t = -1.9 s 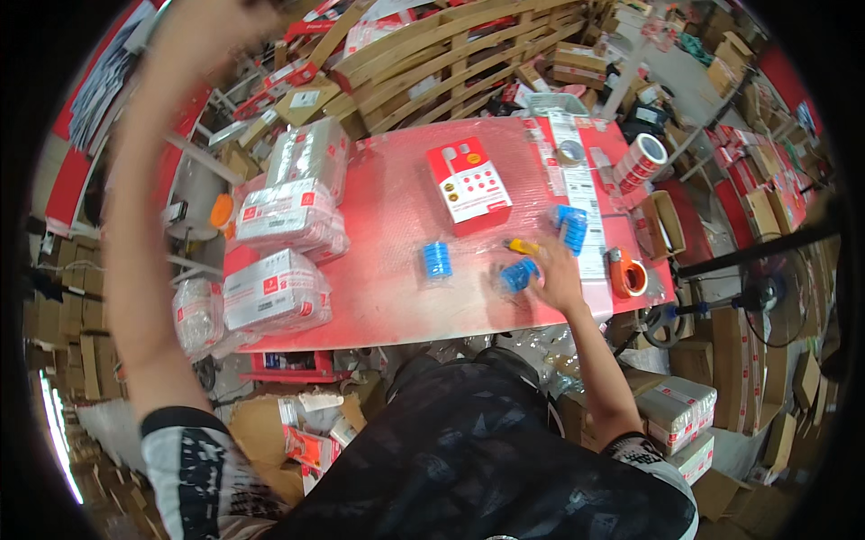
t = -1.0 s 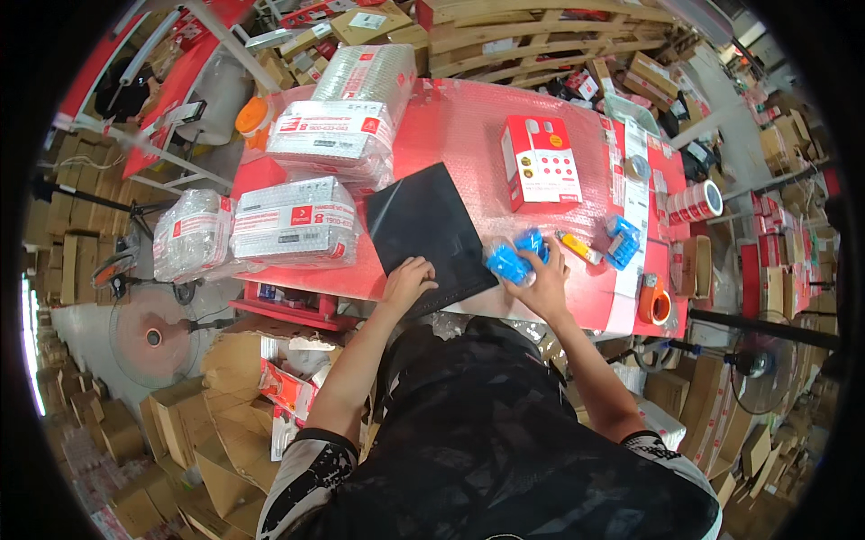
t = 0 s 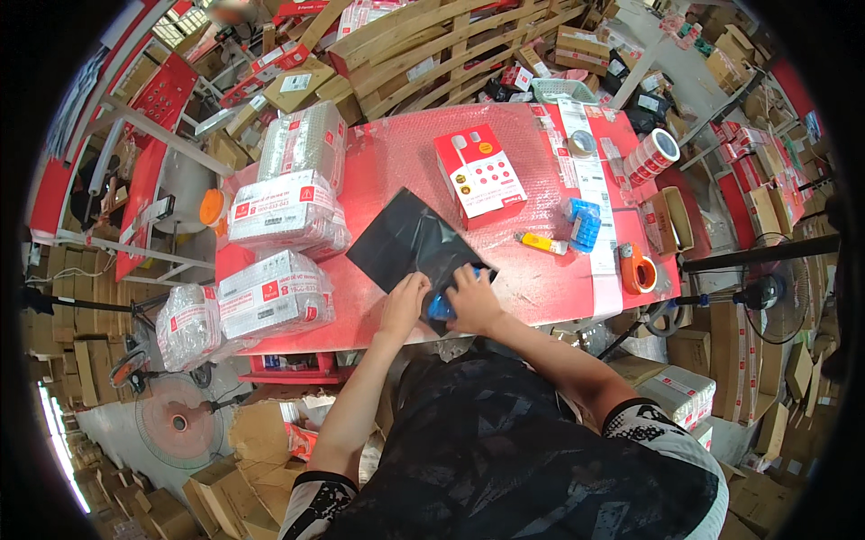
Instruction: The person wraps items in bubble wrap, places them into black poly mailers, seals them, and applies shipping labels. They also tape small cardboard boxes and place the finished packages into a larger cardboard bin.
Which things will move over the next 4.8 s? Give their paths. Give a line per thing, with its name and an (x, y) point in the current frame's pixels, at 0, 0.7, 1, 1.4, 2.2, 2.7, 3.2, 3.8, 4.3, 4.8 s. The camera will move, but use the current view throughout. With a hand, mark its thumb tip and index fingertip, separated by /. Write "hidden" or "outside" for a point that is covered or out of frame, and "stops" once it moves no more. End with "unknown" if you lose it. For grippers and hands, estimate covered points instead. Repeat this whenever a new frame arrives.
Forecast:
black poly mailer: (419, 248) (422, 256) (418, 258) (417, 265) (407, 263) (412, 260) (421, 260) (466, 283) (412, 225) (433, 262)
bubble-wrapped blue pack: (470, 275) (487, 294) (467, 311) (467, 299) (467, 299) hidden hidden hidden hidden hidden
bubble-wrapped blue pack: (441, 308) (449, 322) (445, 330) (446, 324) (446, 324) hidden hidden hidden hidden hidden
bubble-wrapped bundle of blue packs: (582, 224) (582, 224) (582, 224) (590, 217) (570, 195) (463, 295) (453, 324) (470, 329) hidden hidden
left hand: (428, 288)/(422, 284) (440, 303)/(434, 296) (446, 300)/(444, 291) (439, 315)/(440, 306) (430, 315)/(437, 298) (438, 313)/(446, 284) (430, 325)/(426, 293) (438, 348)/(435, 342) (319, 249)/(319, 233) (453, 324)/(468, 305)
right hand: (448, 323)/(453, 293) (477, 332)/(466, 311) (476, 331)/(465, 302) (579, 242)/(604, 236) (562, 213)/(562, 187) (469, 320)/(474, 296) (483, 297)/(483, 276) (519, 311)/(524, 318) (475, 180)/(469, 192) (499, 295)/(502, 293)

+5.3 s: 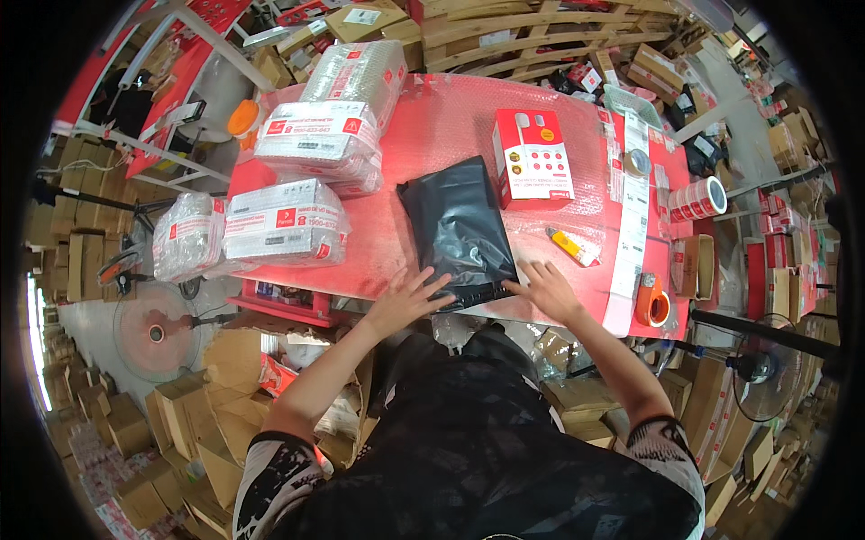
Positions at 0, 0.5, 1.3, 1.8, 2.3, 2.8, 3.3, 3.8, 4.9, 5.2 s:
black poly mailer: (457, 232) (470, 192) (528, 172) (517, 241) (513, 284) (519, 273) (519, 273) (519, 273) (416, 261) (416, 260)
red and white product box: (532, 158) (532, 158) (538, 172) (541, 181) (530, 228) (514, 288) (492, 358) (492, 358) (449, 243) (454, 243)
orange tape dispenser: (653, 302) (653, 302) (653, 302) (653, 302) (653, 298) (587, 324) (626, 310) (598, 324) (437, 278) (468, 283)
left hand: (427, 303)/(453, 293) (382, 153)/(389, 173) (495, 179)/(484, 181) (488, 249)/(467, 215) (538, 333)/(548, 285) (539, 301)/(547, 308) (437, 267)/(445, 265) (555, 293)/(565, 308) (485, 298)/(408, 289) (475, 295)/(412, 284)
right hand: (528, 290)/(513, 284) (523, 126)/(529, 146) (563, 181)/(566, 183) (545, 260)/(558, 238) (639, 304)/(658, 303) (588, 344)/(590, 298) (628, 328)/(622, 305) (601, 342)/(585, 322) (462, 276)/(442, 262) (485, 295)/(466, 274)

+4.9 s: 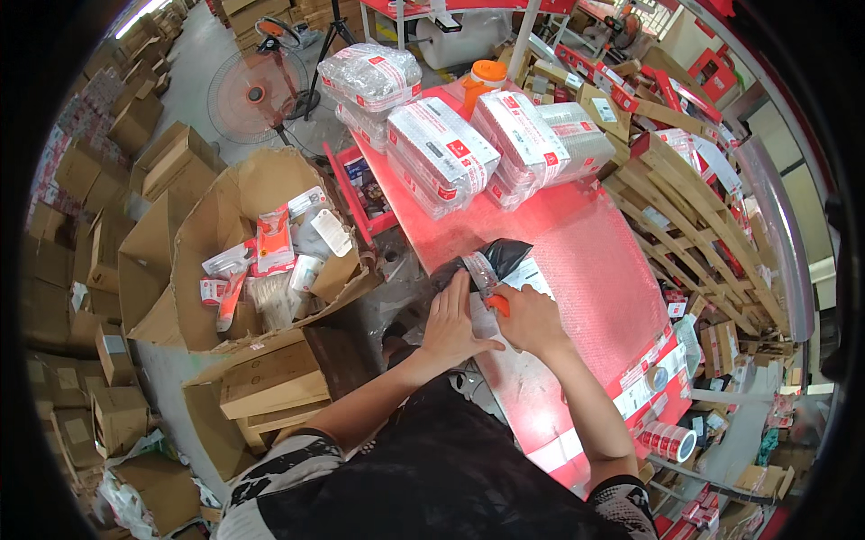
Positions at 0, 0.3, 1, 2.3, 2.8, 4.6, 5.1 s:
black poly mailer: (489, 270) (484, 272) (533, 335) (552, 226) (515, 319) hidden (546, 334)
red and white product box: (527, 282) (522, 288) (557, 298) (536, 264) hidden (518, 302) (573, 301)
orange tape dispenser: (492, 294) (507, 318) (544, 328) (516, 303) (569, 401) (516, 401) (516, 401)
left hand: (496, 343)/(460, 280) (487, 336)/(463, 282) (527, 315)/(517, 267) (528, 232)/(534, 199) (503, 315)/(532, 291) (524, 247)/(523, 259) (540, 327)/(549, 278)
right hand: (504, 312)/(501, 290) (504, 340)/(507, 314) (535, 336)/(546, 314) (514, 283)/(521, 274) (552, 413)/(583, 393) (497, 410)/(519, 388) (562, 271)/(567, 277)

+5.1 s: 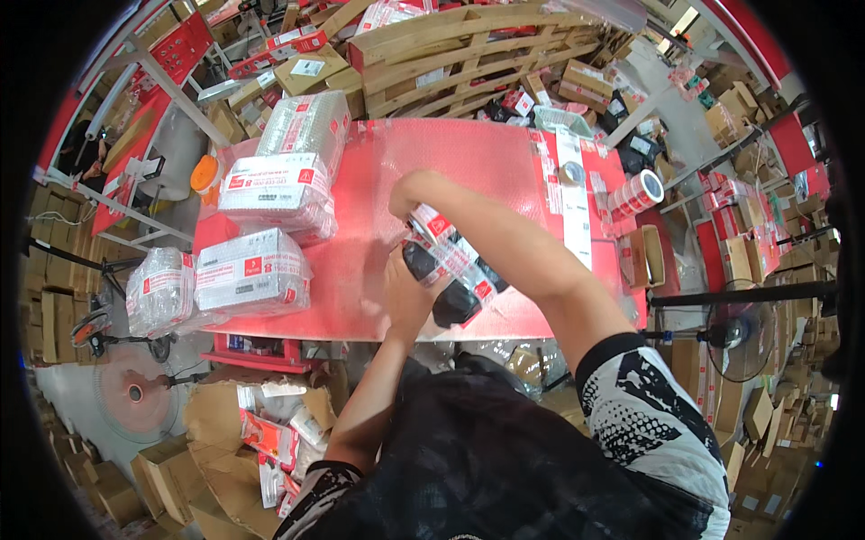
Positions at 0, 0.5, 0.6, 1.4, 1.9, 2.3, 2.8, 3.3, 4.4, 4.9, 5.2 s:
black poly mailer: (450, 270) (451, 268) (448, 268) (454, 280) (465, 287) (465, 287) (465, 287) (475, 286) hidden hidden hidden
red and white product box: (435, 227) (453, 236) (456, 237) (485, 252) (495, 259) (495, 259) hidden hidden hidden hidden hidden
orange tape dispenser: (496, 330) (497, 325) (484, 318) (606, 279) stops
strip of white shipping labels: (576, 216) (576, 216) (576, 216) (576, 216) (557, 265) (549, 259) (551, 248) (542, 236) stops
single white shipping label: hidden hidden hidden (561, 280) (553, 334) (555, 320) (617, 185) (474, 264) hidden hidden hidden
left hand: (439, 276)/(399, 244) (438, 271)/(399, 235) (449, 275)/(415, 231) (482, 325)/(509, 307) (554, 362)/(557, 353) (557, 350)/(561, 344) (544, 372)/(534, 359) (495, 289)/(484, 247) (479, 392)/(481, 385) (465, 328)/(465, 316) (462, 400)/(459, 385)
right hand: (401, 224)/(410, 220) (495, 342)/(493, 326) (478, 333)/(478, 321) (590, 293)/(593, 267) (564, 374)/(564, 364) (574, 338)/(573, 335) (627, 198)/(626, 190) (479, 267)/(475, 236) (394, 465)/(393, 465) (443, 516)/(448, 533) (439, 508)/(453, 525)

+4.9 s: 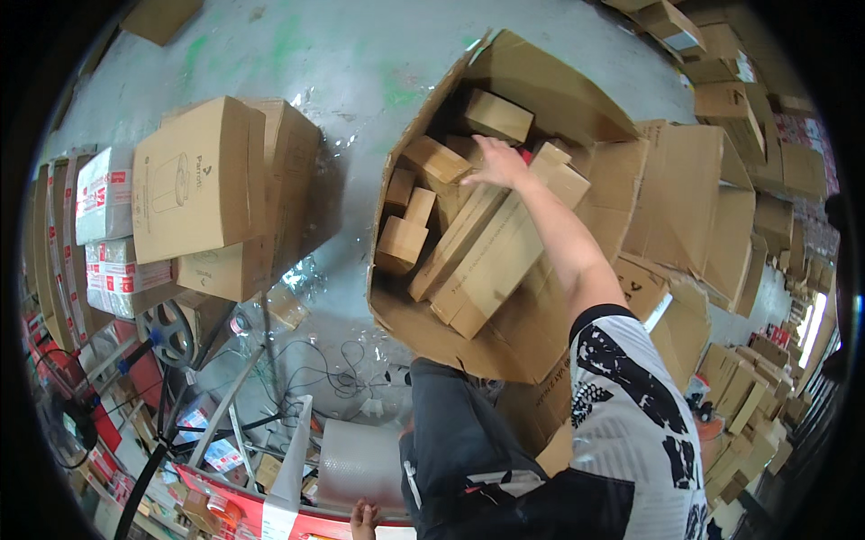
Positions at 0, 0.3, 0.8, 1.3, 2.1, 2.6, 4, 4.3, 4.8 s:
narrow cardboard box: (457, 243) (457, 243) (455, 235) (497, 240) (497, 240) (497, 240) hidden hidden hidden
large flat cardboard box: (508, 252) (508, 252) (508, 252) (510, 244) (536, 306) (549, 336) hidden hidden hidden
left hand: (364, 503)/(359, 495) (383, 482)/(379, 468) (384, 474)/(382, 466) (367, 441)/(365, 428) (359, 411)/(357, 401) (347, 422)/(345, 413) (323, 479)/(390, 413) outside (388, 535)/outside
right hand: (469, 186)/(476, 138) (465, 199)/(460, 143) (492, 210)/(487, 175) (535, 176)/(539, 174) (605, 385)/(599, 366) (555, 269)/(573, 270) outside outside (235, 494)/(222, 493)

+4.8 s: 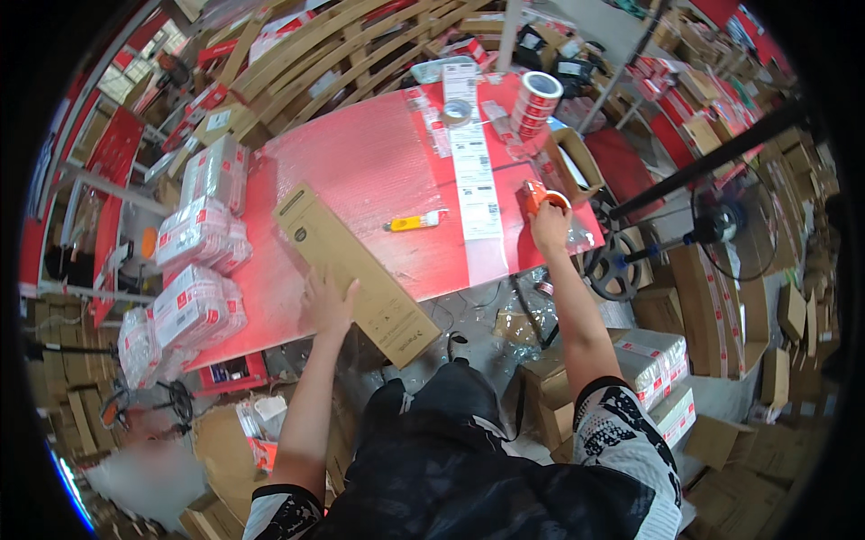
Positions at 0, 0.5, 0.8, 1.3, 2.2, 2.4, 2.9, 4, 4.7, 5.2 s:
orange tape dispenser: (545, 204) (432, 374) (428, 379) (443, 387) (390, 381) (448, 362) (485, 332) (441, 379) (447, 363) (520, 216)
long printed cardboard box: (355, 275) (341, 275) (341, 275) (347, 282) (319, 292) (294, 288) (338, 263) (335, 285) (325, 300) (346, 266)
left hand: (346, 286)/(320, 271) (408, 337)/(420, 350) (403, 330)/(417, 355) (391, 322)/(386, 322) (326, 324)/(306, 313) (265, 361)/(244, 313) (379, 274)/(372, 245) (363, 304)/(349, 275) (323, 335)/(311, 320) (404, 301)/(384, 281)
right hand: (519, 214)/(534, 208) (440, 389)/(434, 344) (432, 399)/(419, 368) (440, 407)/(425, 379) (397, 389)/(387, 366) (451, 370)/(446, 343) (486, 323)/(486, 304) (447, 397)/(431, 372) (448, 375)/(437, 353) (481, 239)/(484, 219)

